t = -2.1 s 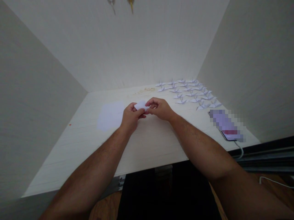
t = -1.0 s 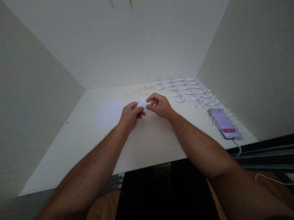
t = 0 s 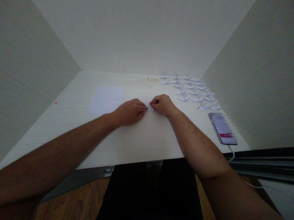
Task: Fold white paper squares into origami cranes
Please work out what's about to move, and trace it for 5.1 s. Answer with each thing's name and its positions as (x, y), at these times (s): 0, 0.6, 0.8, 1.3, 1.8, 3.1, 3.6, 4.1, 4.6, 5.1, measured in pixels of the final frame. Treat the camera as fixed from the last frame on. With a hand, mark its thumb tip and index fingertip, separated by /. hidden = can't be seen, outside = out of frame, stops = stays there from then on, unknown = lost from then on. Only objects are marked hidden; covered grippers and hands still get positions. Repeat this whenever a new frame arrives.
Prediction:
left hand: (143, 115)/(148, 114) (144, 115)/(147, 111) (144, 111)/(146, 108) (143, 110)/(145, 107) (144, 114)/(148, 111) (144, 111)/(150, 109) (144, 112)/(150, 109) (143, 112)/(150, 109) (143, 111)/(150, 107) (143, 112)/(150, 105)
right hand: (152, 106)/(149, 105) (152, 106)/(150, 106) (152, 106)/(151, 106) (151, 107)/(151, 105) (153, 106)/(152, 107) (152, 105)/(152, 108) (152, 106)/(151, 109) (156, 109)/(150, 111) stops

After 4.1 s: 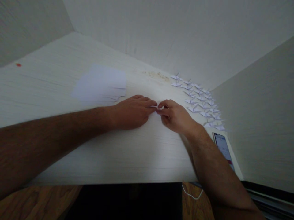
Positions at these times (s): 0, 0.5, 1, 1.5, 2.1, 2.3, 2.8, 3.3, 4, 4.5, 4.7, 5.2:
small folded white paper square: (157, 109) (157, 110) (157, 110) (156, 111) (158, 112) (159, 111) (159, 112) (159, 111) (159, 114) stops
left hand: (148, 114)/(156, 113) (148, 114)/(156, 111) (148, 114)/(157, 108) (148, 113)/(154, 108) (148, 114)/(154, 110) (149, 114)/(155, 114) (149, 115)/(156, 115) (149, 117)/(158, 119) (146, 118)/(156, 121) (142, 118)/(156, 125) stops
right hand: (163, 115)/(155, 115) (161, 117)/(155, 116) (162, 116)/(156, 115) (163, 116)/(157, 109) (161, 117)/(157, 109) (162, 119)/(156, 110) (163, 116)/(157, 110) (165, 113)/(161, 114) stops

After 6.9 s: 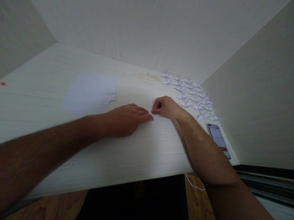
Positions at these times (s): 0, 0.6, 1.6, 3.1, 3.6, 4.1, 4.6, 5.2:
left hand: (139, 121)/(151, 121) (140, 122)/(152, 123) (140, 123)/(152, 123) (139, 122)/(153, 122) (140, 115)/(150, 114) (146, 117)/(151, 115) stops

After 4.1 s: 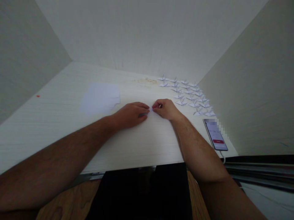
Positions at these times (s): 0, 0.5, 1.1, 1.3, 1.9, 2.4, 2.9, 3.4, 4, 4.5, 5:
small folded white paper square: (150, 111) (150, 110) (149, 112) (150, 112) (151, 107) (144, 106) (146, 105) (147, 111) (150, 115) stops
left hand: (146, 116)/(150, 114) (146, 115)/(149, 114) (146, 116)/(150, 114) (146, 116)/(151, 113) (146, 114)/(150, 109) (144, 107)/(144, 105) (146, 108)/(142, 112) (145, 108)/(144, 103) (145, 115)/(149, 118) (146, 117)/(148, 120) (148, 121)/(148, 123)
right hand: (153, 109)/(152, 109) (153, 108)/(150, 107) (151, 109)/(151, 110) (151, 107)/(152, 109) (152, 103)/(150, 103) (148, 105)/(148, 103) (147, 105)/(149, 106) (149, 108)/(147, 105) (153, 112)/(149, 109) (153, 119)/(151, 117) (155, 118)/(153, 118)

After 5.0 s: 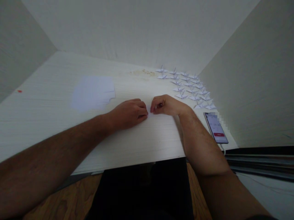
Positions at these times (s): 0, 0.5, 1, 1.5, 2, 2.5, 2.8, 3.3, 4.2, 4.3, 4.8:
left hand: (146, 116)/(147, 119) (146, 116)/(147, 118) (142, 118)/(147, 122) (136, 118)/(148, 122) stops

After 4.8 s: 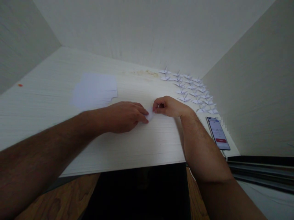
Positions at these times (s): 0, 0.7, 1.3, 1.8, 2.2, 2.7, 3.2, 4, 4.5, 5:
right hand: (155, 112)/(154, 112) (154, 111)/(154, 112) (154, 111)/(154, 112) (154, 112)/(154, 108) (154, 112)/(155, 109) (154, 112)/(155, 110) (154, 114)/(156, 111) (153, 115)/(156, 112) (154, 117)/(157, 113) (154, 108)/(157, 105)

